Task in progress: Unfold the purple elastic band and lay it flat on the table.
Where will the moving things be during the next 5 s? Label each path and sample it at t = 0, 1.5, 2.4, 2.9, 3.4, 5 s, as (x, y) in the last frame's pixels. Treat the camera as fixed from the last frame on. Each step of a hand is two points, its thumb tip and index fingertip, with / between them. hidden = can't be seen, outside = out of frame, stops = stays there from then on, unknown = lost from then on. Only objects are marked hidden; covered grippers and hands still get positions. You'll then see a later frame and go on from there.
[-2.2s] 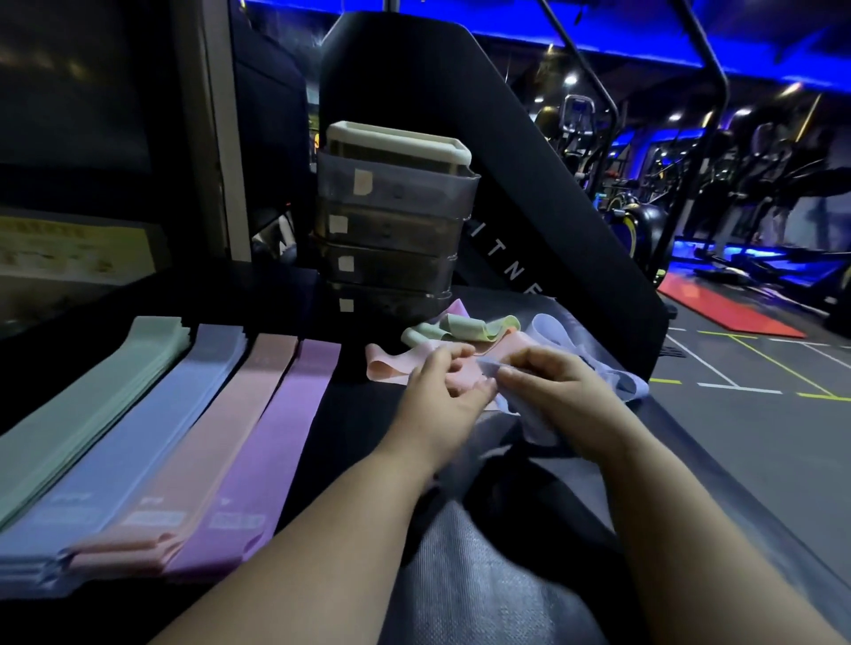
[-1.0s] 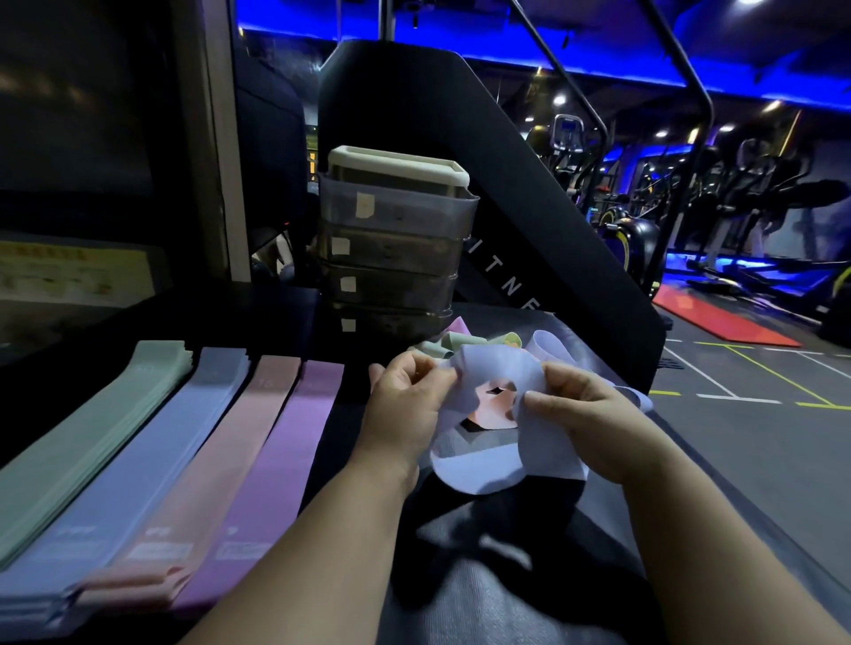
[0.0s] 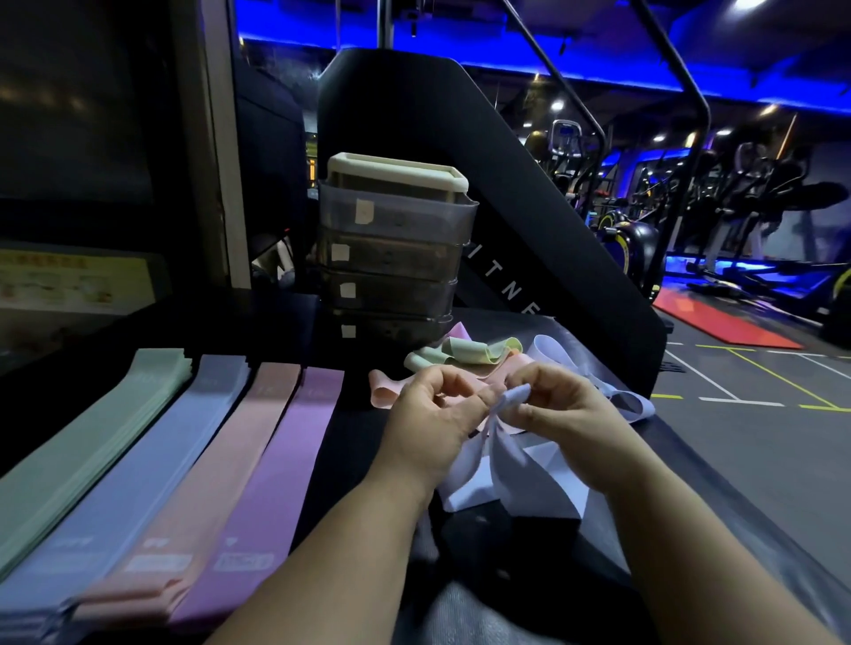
blue-purple elastic band: (519, 465) (557, 426) (576, 445) (509, 475) (373, 445) hidden
left hand: (502, 384)/(485, 396) (552, 491)/(545, 450) (562, 516)/(559, 484) (425, 549)/(439, 510) (249, 478)/(262, 491) unknown
right hand: (501, 413)/(501, 399) (598, 341)/(599, 343) (635, 347)/(638, 363) (595, 381)/(582, 383) (497, 372)/(499, 373) unknown

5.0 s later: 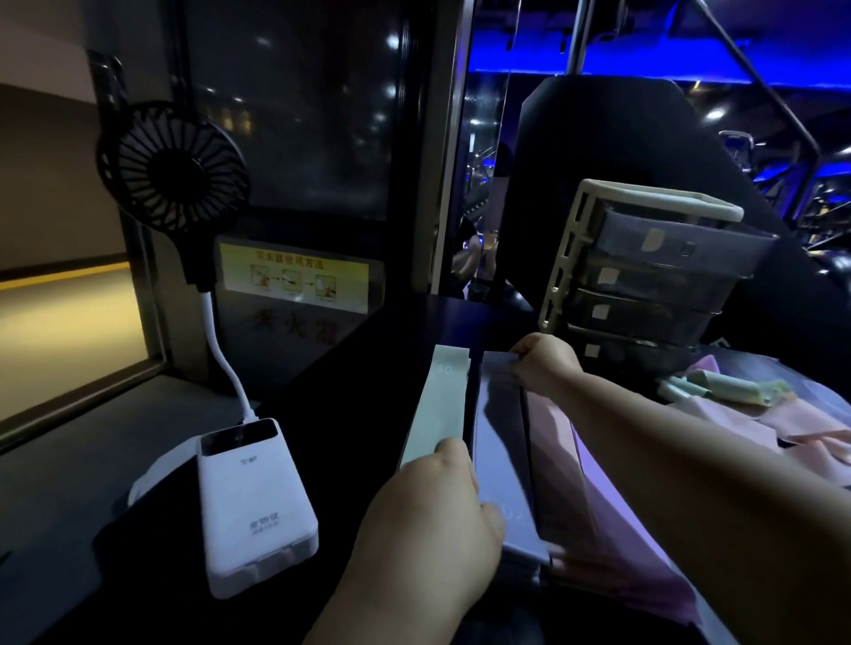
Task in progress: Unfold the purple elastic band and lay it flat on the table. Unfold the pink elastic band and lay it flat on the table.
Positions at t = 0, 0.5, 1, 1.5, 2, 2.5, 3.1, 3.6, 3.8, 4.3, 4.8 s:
pink elastic band: (811, 436) (811, 436) (811, 436) (811, 436) (811, 436) (808, 435) (819, 461) (847, 499) (848, 524) (830, 525) (843, 530)

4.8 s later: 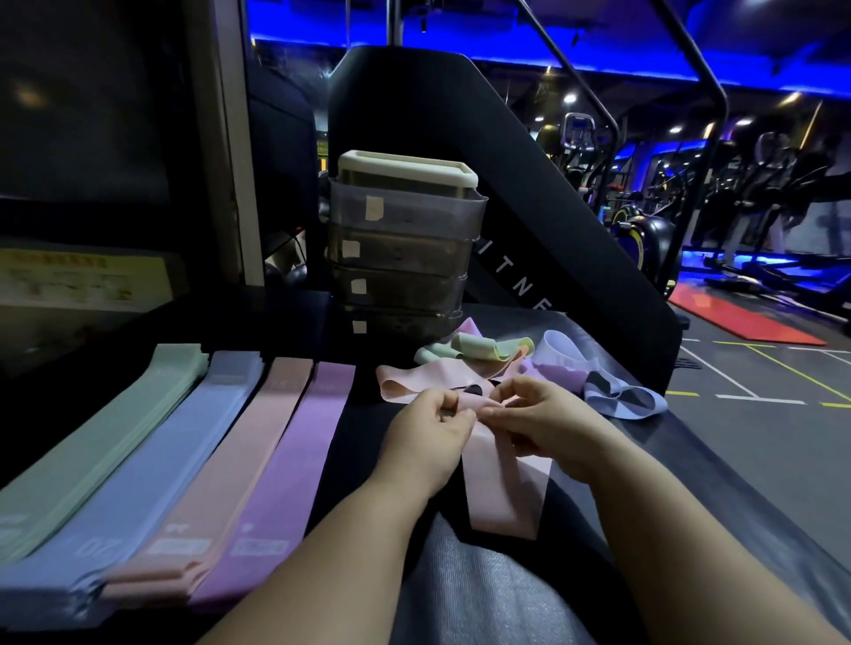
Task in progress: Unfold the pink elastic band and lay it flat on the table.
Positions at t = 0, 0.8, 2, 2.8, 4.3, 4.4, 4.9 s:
pink elastic band: (503, 465) (497, 455) (506, 431) (563, 402) stops
left hand: (469, 409)/(472, 406) (460, 388)/(473, 401) (485, 359)/(469, 342) (527, 464)/(520, 416) (464, 431)/(467, 436) (468, 424)/(477, 422) (479, 421)/(478, 431)
right hand: (474, 414)/(485, 410) (481, 395)/(490, 408) (484, 367)/(470, 367) (619, 328)/(602, 328) (640, 349)/(632, 347) (642, 351)/(636, 350) (642, 355)/(639, 353)

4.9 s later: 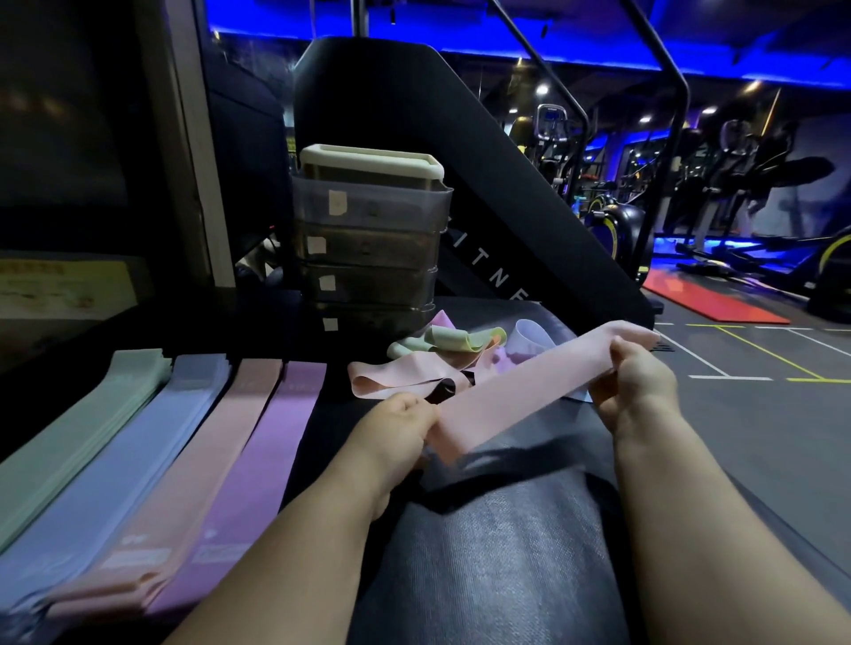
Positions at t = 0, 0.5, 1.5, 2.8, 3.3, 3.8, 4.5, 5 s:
pink elastic band: (529, 388) (516, 395) (464, 392) (205, 426) (176, 452) (185, 461) (192, 454) (192, 454)
left hand: (447, 412)/(446, 422) (435, 426)/(418, 409) (380, 377)/(373, 373) (90, 500)/(65, 493) (74, 512)/(63, 516) (88, 514)/(86, 514) (84, 498)/(82, 494) (172, 466)/(171, 458)
right hand: (608, 339)/(605, 337) (614, 355)/(610, 345) (580, 364)/(580, 359) (324, 335)/(304, 309) (286, 360)/(269, 349) (277, 375)/(269, 363) (285, 367)/(272, 367) (379, 376)/(375, 374)

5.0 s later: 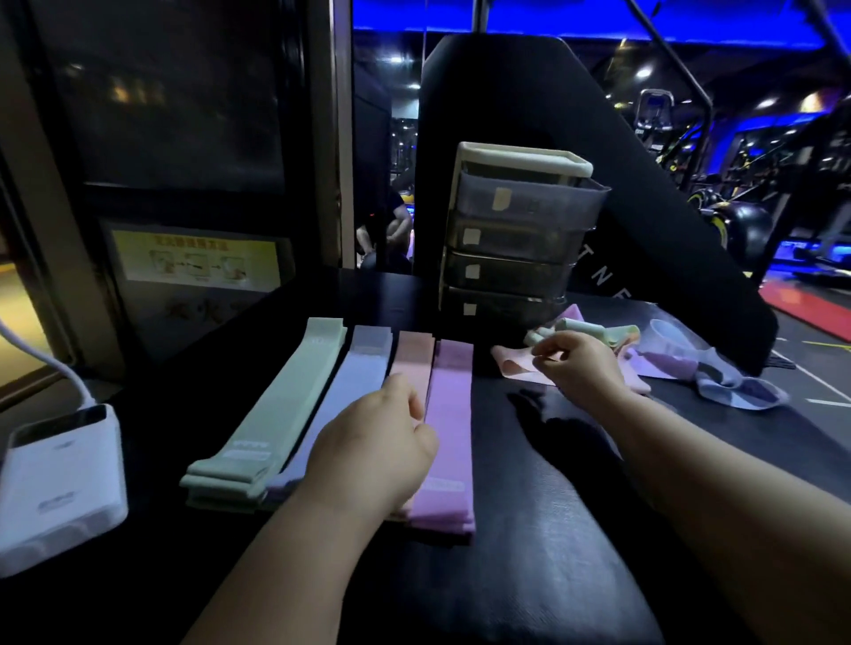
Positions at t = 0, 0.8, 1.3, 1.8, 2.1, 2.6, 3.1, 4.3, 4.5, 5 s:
pink elastic band: (528, 364) (585, 358) (675, 400) (668, 375) (626, 384) (617, 383) (626, 385) (662, 381) (669, 405) (659, 433)
left hand: (417, 412)/(414, 406) (575, 394)/(550, 365) (608, 385)/(608, 385) (584, 338)/(585, 355) (543, 331)/(547, 334) (538, 347)/(539, 339) (582, 356)/(577, 373) (573, 396)/(567, 403) (597, 411)/(581, 395) (597, 438)/(578, 427)
right hand: (534, 360)/(532, 358) (597, 362)/(600, 376) (626, 374)/(631, 385) (644, 374)/(628, 356) (633, 452)/(606, 414) (623, 389)/(623, 385) (663, 336)/(658, 346) (715, 354)/(705, 347) (733, 355)/(744, 329) (675, 399)/(683, 391)

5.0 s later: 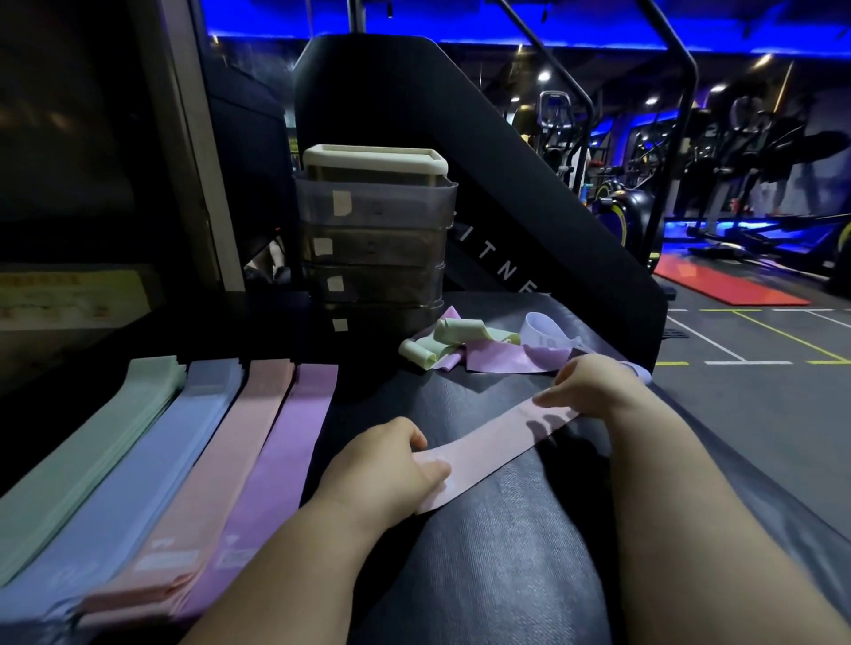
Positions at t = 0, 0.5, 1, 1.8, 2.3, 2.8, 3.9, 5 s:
pink elastic band: (492, 446) (478, 438) (473, 438) (491, 390) (509, 401) (504, 383) (269, 416) (181, 420)
left hand: (442, 457)/(427, 447) (448, 452)/(437, 442) (426, 436)/(426, 438) (444, 419)/(437, 418) (461, 438)/(420, 454) (458, 404)/(425, 420) (116, 458)/(69, 459) (55, 545)/(42, 457)
right hand: (537, 396)/(548, 385) (529, 428)/(538, 411) (512, 417)/(537, 424) (561, 333)/(554, 330) (606, 326)/(590, 300) (609, 328)/(586, 307) (423, 347)/(415, 348) (292, 300)/(273, 291)

